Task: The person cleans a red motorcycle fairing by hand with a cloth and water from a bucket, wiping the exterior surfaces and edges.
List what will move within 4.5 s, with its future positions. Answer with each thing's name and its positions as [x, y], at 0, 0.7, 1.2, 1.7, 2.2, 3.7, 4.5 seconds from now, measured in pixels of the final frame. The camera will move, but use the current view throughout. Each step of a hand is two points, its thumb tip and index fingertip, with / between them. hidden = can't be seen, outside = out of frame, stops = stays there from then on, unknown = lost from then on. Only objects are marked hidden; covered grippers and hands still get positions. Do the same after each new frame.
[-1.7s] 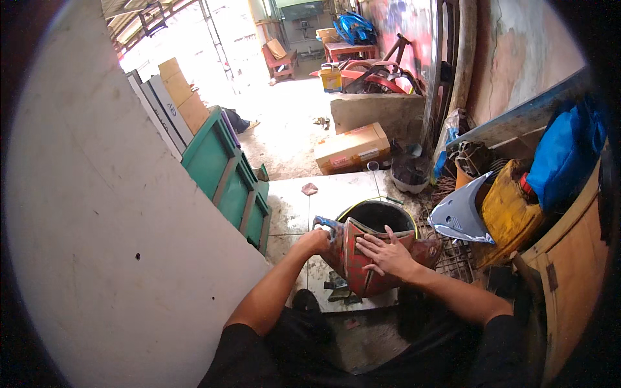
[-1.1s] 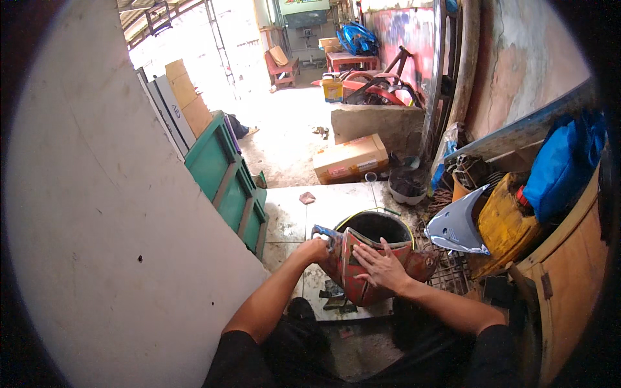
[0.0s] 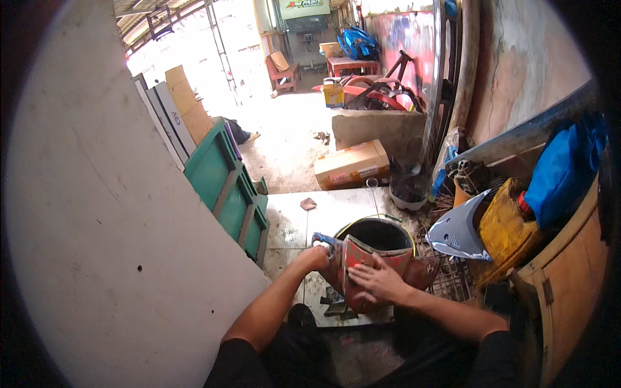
small dark sanding cloth: [354, 273] [359, 260] [358, 261] [357, 262] [356, 263] [365, 248] [363, 265]
right hand: [357, 292]/[352, 269] [357, 289]/[353, 263] [358, 294]/[352, 266] [360, 298]/[352, 273] [361, 289]/[353, 263] [361, 276]/[366, 244] [358, 298]/[355, 265]

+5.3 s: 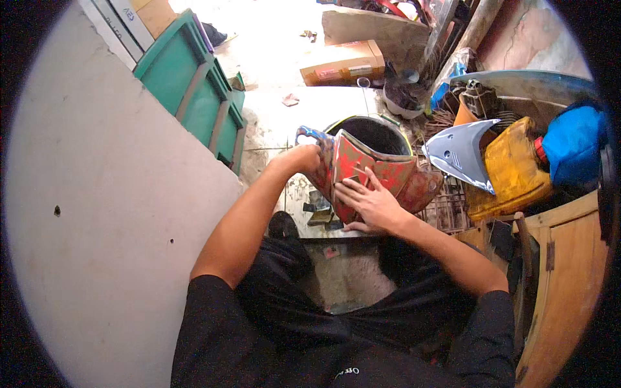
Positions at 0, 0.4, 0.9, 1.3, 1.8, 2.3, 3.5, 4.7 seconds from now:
small dark sanding cloth: [345, 188] [353, 161] [344, 151] [351, 162] hidden hidden [349, 175] [345, 178]
right hand: [350, 222]/[343, 181] [351, 195]/[348, 159] [348, 187]/[337, 157] [354, 193]/[346, 165] [348, 205]/[342, 172] [349, 208]/[340, 174] [349, 205]/[342, 172] [353, 203]/[339, 184]

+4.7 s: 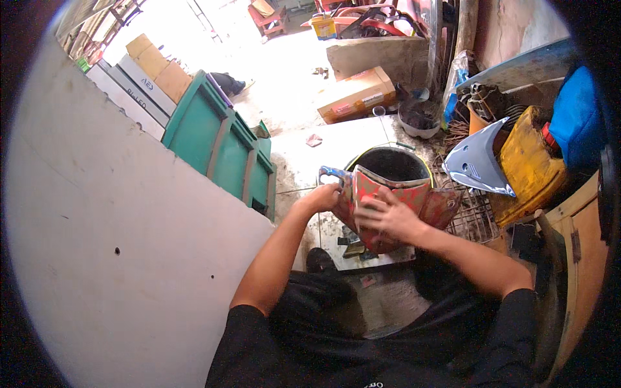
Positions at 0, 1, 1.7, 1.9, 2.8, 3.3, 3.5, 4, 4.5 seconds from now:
small dark sanding cloth: [366, 210] [367, 197] [368, 190] [367, 223] [365, 221] [364, 208] [364, 206] [364, 201] [363, 196]
right hand: [377, 233]/[361, 217] [372, 232]/[357, 213] [369, 224]/[359, 207] [374, 239]/[359, 231] [377, 237]/[358, 226] [372, 241]/[357, 218] [372, 243]/[360, 220] [374, 239]/[359, 217] [369, 222]/[359, 201]

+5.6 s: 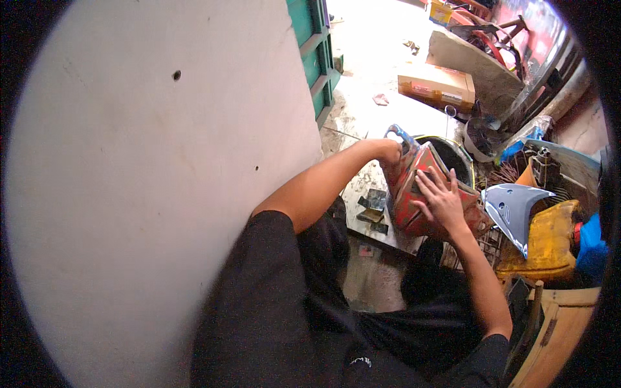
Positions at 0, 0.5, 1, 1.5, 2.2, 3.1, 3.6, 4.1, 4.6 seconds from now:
small dark sanding cloth: [424, 180] [422, 180] [409, 197] [408, 199] [407, 203] [432, 171] [443, 163] [436, 168] [434, 162]
right hand: [416, 203]/[420, 176] [417, 209]/[423, 177] [412, 215]/[410, 193] [406, 223]/[406, 194] [406, 225]/[401, 203] [420, 199]/[425, 170] [425, 190]/[440, 159] [426, 192]/[438, 162] [423, 188]/[434, 158]

